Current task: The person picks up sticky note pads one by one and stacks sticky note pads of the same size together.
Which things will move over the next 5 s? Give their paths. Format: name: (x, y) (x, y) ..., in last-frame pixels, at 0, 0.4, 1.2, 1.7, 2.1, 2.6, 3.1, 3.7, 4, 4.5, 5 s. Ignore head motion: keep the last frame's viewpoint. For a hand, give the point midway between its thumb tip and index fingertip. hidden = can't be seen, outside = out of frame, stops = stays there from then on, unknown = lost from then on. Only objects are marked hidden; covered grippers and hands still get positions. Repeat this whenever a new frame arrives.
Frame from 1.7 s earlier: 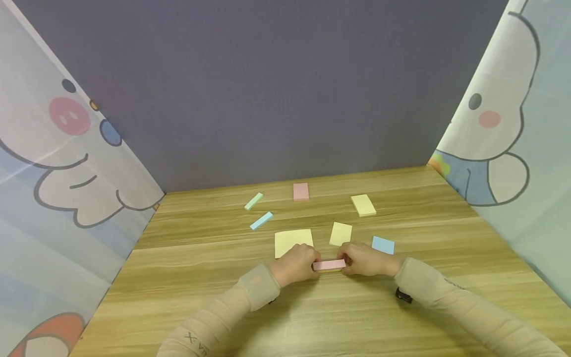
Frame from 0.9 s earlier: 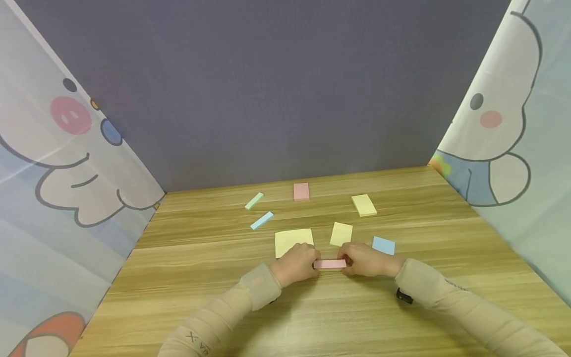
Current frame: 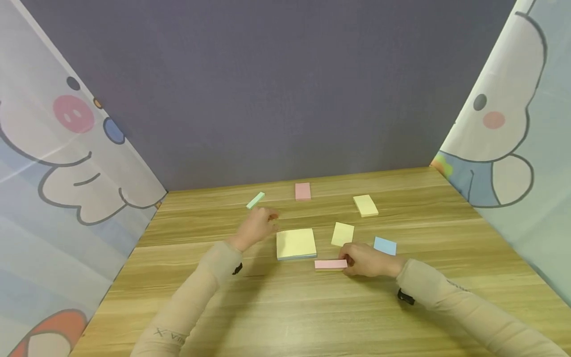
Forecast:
narrow blue sticky note pad: (264, 220) (264, 220) (264, 220) (264, 219) (264, 220) (265, 220) (265, 219) (265, 215) (266, 211) (273, 208) (280, 208)
left hand: (277, 225) (256, 215) (257, 231) (256, 231) (256, 231) (257, 231) (256, 230) (255, 223) (256, 221) (262, 219) (271, 217)

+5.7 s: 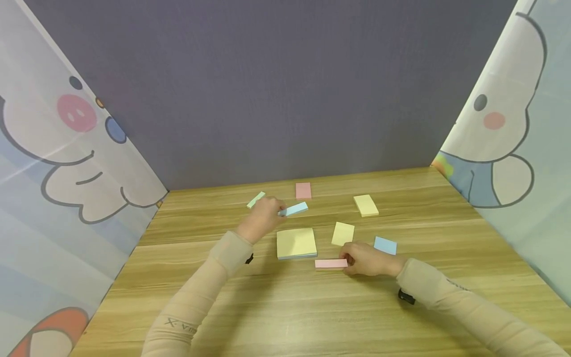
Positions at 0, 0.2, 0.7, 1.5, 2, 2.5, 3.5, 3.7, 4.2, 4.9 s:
narrow blue sticky note pad: (294, 209) (297, 211) (303, 215) (309, 223) (315, 229) (319, 235) (325, 246) (326, 247) (327, 250) (330, 257)
left hand: (284, 218) (287, 220) (294, 220) (299, 232) (305, 237) (310, 243) (317, 254) (318, 255) (319, 258) (321, 264)

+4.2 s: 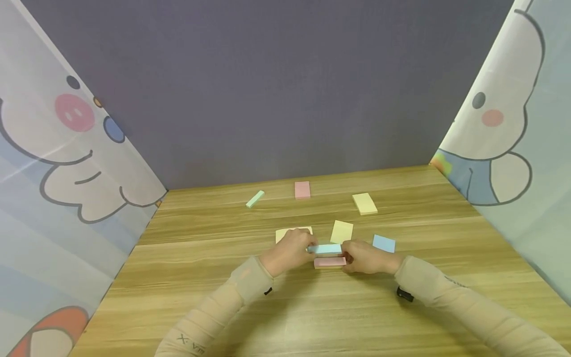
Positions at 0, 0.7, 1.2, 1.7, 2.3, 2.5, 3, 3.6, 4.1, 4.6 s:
narrow blue sticky note pad: (326, 249) (328, 255) (329, 255) stops
left hand: (317, 256) (320, 262) stops

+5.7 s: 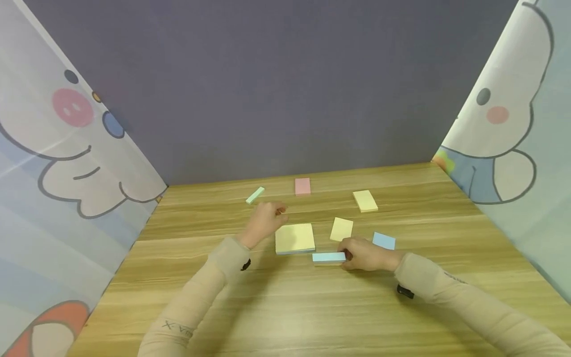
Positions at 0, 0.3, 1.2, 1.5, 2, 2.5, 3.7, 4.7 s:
narrow green sticky note pad: (255, 195) (255, 195) (255, 195) (254, 194) (255, 193) (256, 193) (256, 193) (265, 189)
left hand: (287, 215) (261, 197) (243, 199) (245, 202) (248, 203) (248, 204) (251, 201) (259, 197)

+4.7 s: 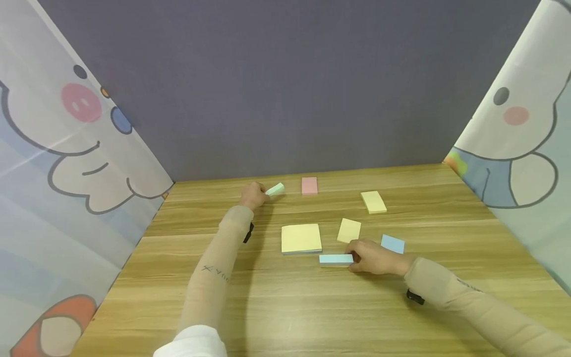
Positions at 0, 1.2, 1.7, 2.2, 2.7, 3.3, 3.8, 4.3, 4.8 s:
narrow green sticky note pad: (274, 189) (283, 191) (291, 191) (300, 192) (305, 197) (312, 204) (319, 217) (324, 227) (330, 238)
left hand: (265, 196) (274, 196) (282, 197) (291, 198) (295, 203) (302, 210) (309, 222) (315, 233) (320, 244)

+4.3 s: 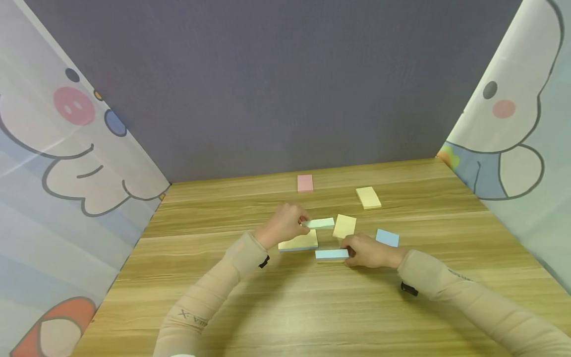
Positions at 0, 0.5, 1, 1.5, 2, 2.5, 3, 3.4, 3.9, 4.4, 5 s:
narrow green sticky note pad: (319, 223) (325, 234) (329, 244) (331, 249) stops
left hand: (310, 229) (315, 240) (320, 251) (323, 255) (323, 258) (324, 259) (324, 259) (324, 262) (322, 265) (321, 264) (311, 239)
right hand: (344, 264) (345, 264) (347, 264) (347, 264) (345, 264) (345, 264) (345, 264) (345, 264) (344, 264) (344, 264) (358, 248)

